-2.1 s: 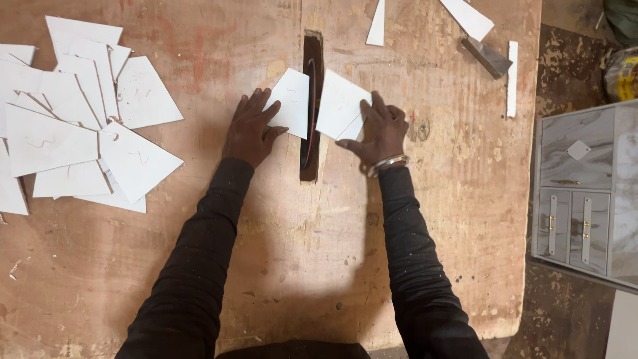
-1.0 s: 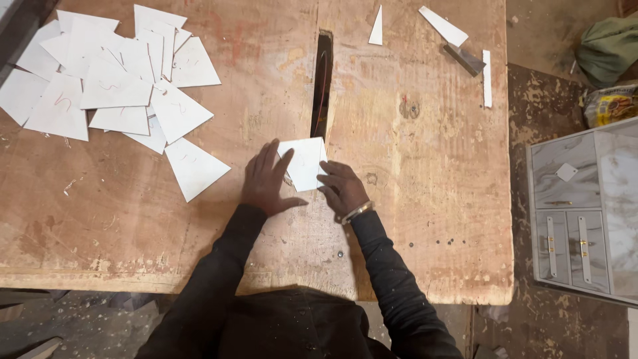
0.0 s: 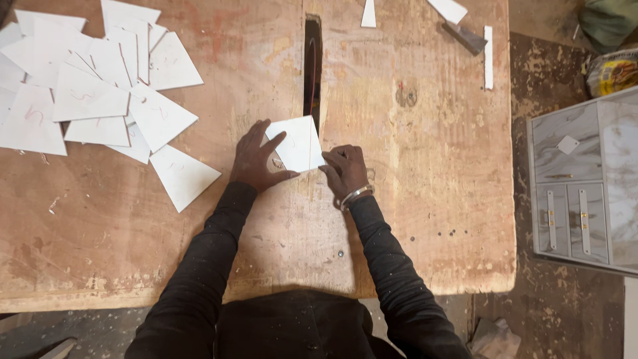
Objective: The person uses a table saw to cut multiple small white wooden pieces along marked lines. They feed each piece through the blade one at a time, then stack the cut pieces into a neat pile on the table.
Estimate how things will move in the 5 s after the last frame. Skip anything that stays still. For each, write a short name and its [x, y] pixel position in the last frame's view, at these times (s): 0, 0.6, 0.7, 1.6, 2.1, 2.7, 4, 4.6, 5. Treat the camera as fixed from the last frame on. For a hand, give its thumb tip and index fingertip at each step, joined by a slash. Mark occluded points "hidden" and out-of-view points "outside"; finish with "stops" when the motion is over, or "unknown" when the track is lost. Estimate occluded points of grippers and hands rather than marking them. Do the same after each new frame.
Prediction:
white trapezoid wooden piece: [296, 144] [296, 142] [295, 142] [294, 138] [295, 127] [294, 109] [209, 170] [172, 173] [172, 173]
thin white triangular offcut: hidden hidden hidden hidden hidden [316, 113] [329, 83] stops
left hand: [298, 175]/[286, 130] [297, 174]/[285, 130] [297, 173]/[284, 130] [296, 170]/[286, 127] [296, 160]/[287, 119] [296, 144]/[288, 103] [236, 193]/[180, 157] [125, 250]/[94, 246] [123, 229]/[104, 219]
right hand: [321, 166]/[324, 154] [322, 165]/[324, 154] [322, 165]/[324, 154] [323, 163]/[324, 155] [324, 153]/[326, 147] [325, 136]/[327, 131] [343, 190]/[348, 186] [363, 247]/[367, 246] [378, 256]/[381, 255]

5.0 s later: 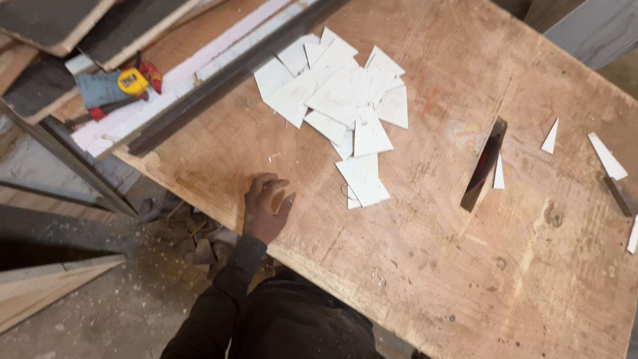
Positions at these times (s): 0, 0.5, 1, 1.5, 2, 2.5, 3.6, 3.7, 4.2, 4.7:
loose pile of white wooden pieces: [334, 90] [334, 90] [335, 96] [335, 113] [342, 164] [352, 166] [356, 160] stops
stack of white wooden pieces: hidden hidden hidden hidden hidden [335, 143] [345, 206] [343, 207] [349, 210] [351, 213]
left hand: [291, 198]/[285, 184] [305, 133]/[275, 98] [328, 131]/[300, 97] [323, 146]/[296, 119] [310, 184]/[277, 149] [313, 141]/[310, 138] [321, 190]/[317, 183] [318, 188]/[316, 185] [336, 191]/[328, 179] [339, 209]/[322, 176]
right hand: [454, 342]/[454, 343] [464, 314]/[466, 313] [371, 135]/[389, 115] [302, 100]/[311, 56] [317, 150]/[324, 130] [364, 131]/[374, 108] [382, 229]/[388, 218] [391, 230]/[394, 221] [436, 187]/[438, 182] [394, 214]/[395, 206]

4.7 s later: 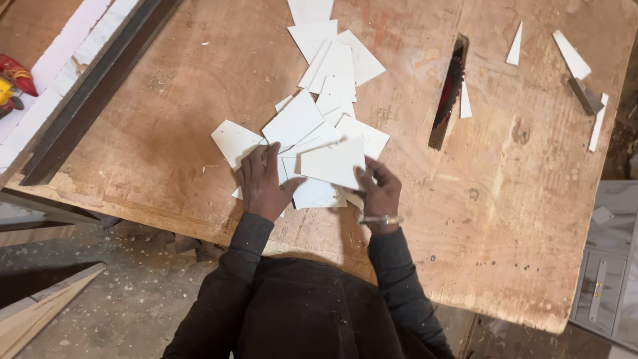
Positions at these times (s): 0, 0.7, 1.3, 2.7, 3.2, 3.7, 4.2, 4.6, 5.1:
stack of white wooden pieces: [317, 179] [317, 183] [320, 183] [342, 231] [346, 224] [349, 230] stops
left hand: [303, 178]/[276, 147] [301, 173]/[282, 166] [309, 193]/[290, 181] [335, 211]/[334, 208] [350, 223]/[345, 213] [350, 230]/[341, 223] [351, 227]/[340, 220] [351, 232]/[341, 224] [350, 220]/[337, 221]
right hand: [362, 171]/[362, 161] [324, 214]/[315, 227] [321, 206]/[348, 171] [350, 248]/[353, 223] [368, 227]/[354, 220] [385, 230]/[363, 213] [381, 224]/[385, 214] [363, 236]/[357, 229] [368, 210]/[393, 185]

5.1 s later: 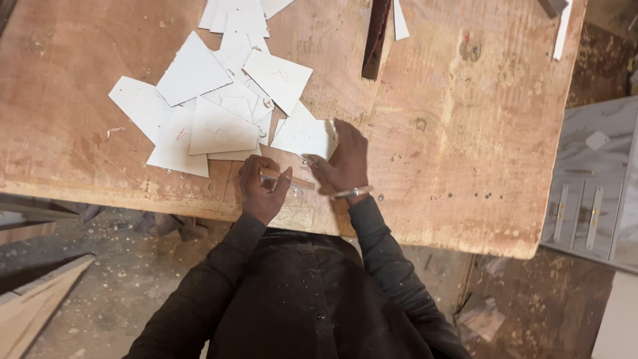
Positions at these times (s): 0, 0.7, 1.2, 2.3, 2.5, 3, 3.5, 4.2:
white trapezoid wooden piece: hidden [308, 133] [308, 133] [306, 134] [312, 157] [289, 176] hidden hidden
white trapezoid wooden piece: [304, 137] [329, 160] [292, 179] hidden hidden hidden hidden hidden
stack of white wooden pieces: [287, 182] [274, 184] [272, 189] [275, 184] [274, 184] [279, 183] [274, 182] [245, 194]
left hand: [289, 171]/[274, 173] [254, 168]/[250, 165] [267, 173]/[260, 161] [264, 174]/[255, 168] [261, 172]/[254, 167] [256, 169]/[253, 161] [255, 170]/[254, 166] [221, 175]/[223, 179]
right hand: [314, 159]/[335, 128] [329, 176]/[329, 162] [319, 190]/[322, 166] [306, 156]/[329, 113] [310, 160]/[329, 136] [309, 181]/[305, 176] [308, 191]/[298, 163] [240, 142]/[268, 103]

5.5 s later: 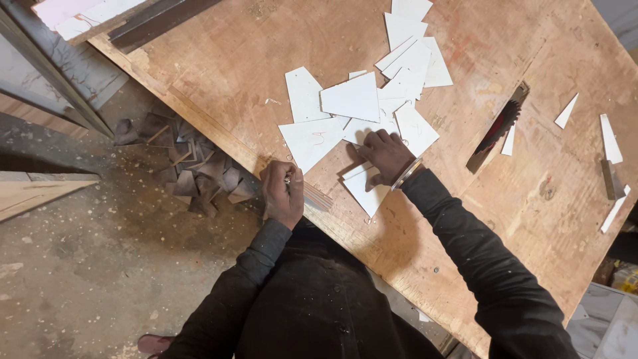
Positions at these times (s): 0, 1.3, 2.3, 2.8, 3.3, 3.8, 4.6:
stack of white wooden pieces: [310, 194] [344, 204] [343, 204] [331, 190] [337, 195] stops
white trapezoid wooden piece: [365, 187] [375, 202] [356, 202] hidden hidden hidden hidden
white trapezoid wooden piece: [352, 98] [352, 98] [352, 98] [352, 98] [352, 98] [352, 98] [347, 118]
white trapezoid wooden piece: hidden [371, 132] [371, 132] [371, 132] [364, 140] [398, 172] [382, 143]
left hand: [300, 171]/[294, 173] [338, 176]/[333, 176] [342, 181]/[337, 179] [332, 171]/[331, 161] [330, 172]/[330, 165] [331, 177]/[330, 169] [336, 178]/[334, 172]
right hand: [370, 188]/[357, 151] [378, 209]/[383, 199] [383, 207]/[363, 190] [339, 188]/[343, 181] [352, 157]/[385, 137] [411, 172]/[420, 158] [340, 148]/[355, 95]

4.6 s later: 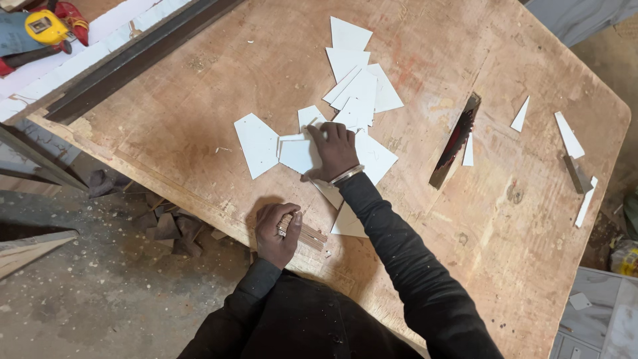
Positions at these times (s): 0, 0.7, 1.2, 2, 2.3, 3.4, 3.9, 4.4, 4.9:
stack of white wooden pieces: [303, 232] [301, 232] [301, 232] [301, 231] [302, 232] [314, 227] [316, 226] [309, 219] [321, 221]
white trapezoid wooden piece: [301, 155] [385, 233] [378, 209] [382, 223] [361, 219] hidden hidden hidden hidden
white trapezoid wooden piece: [342, 174] [322, 149] stops
left hand: [299, 215]/[296, 208] [294, 215]/[291, 210] [293, 215]/[290, 210] [294, 213]/[291, 208] [295, 213]/[291, 209] [311, 210]/[311, 205] [317, 212]/[315, 199] [312, 207]/[306, 184] [313, 202]/[313, 196]
right hand: [305, 180]/[311, 127] [387, 222]/[384, 223] [373, 197]/[382, 179] [376, 208]/[370, 190] [345, 218]/[358, 177] [319, 239]/[321, 225] [307, 253]/[329, 211] [311, 233]/[325, 203] [349, 181]/[364, 150]

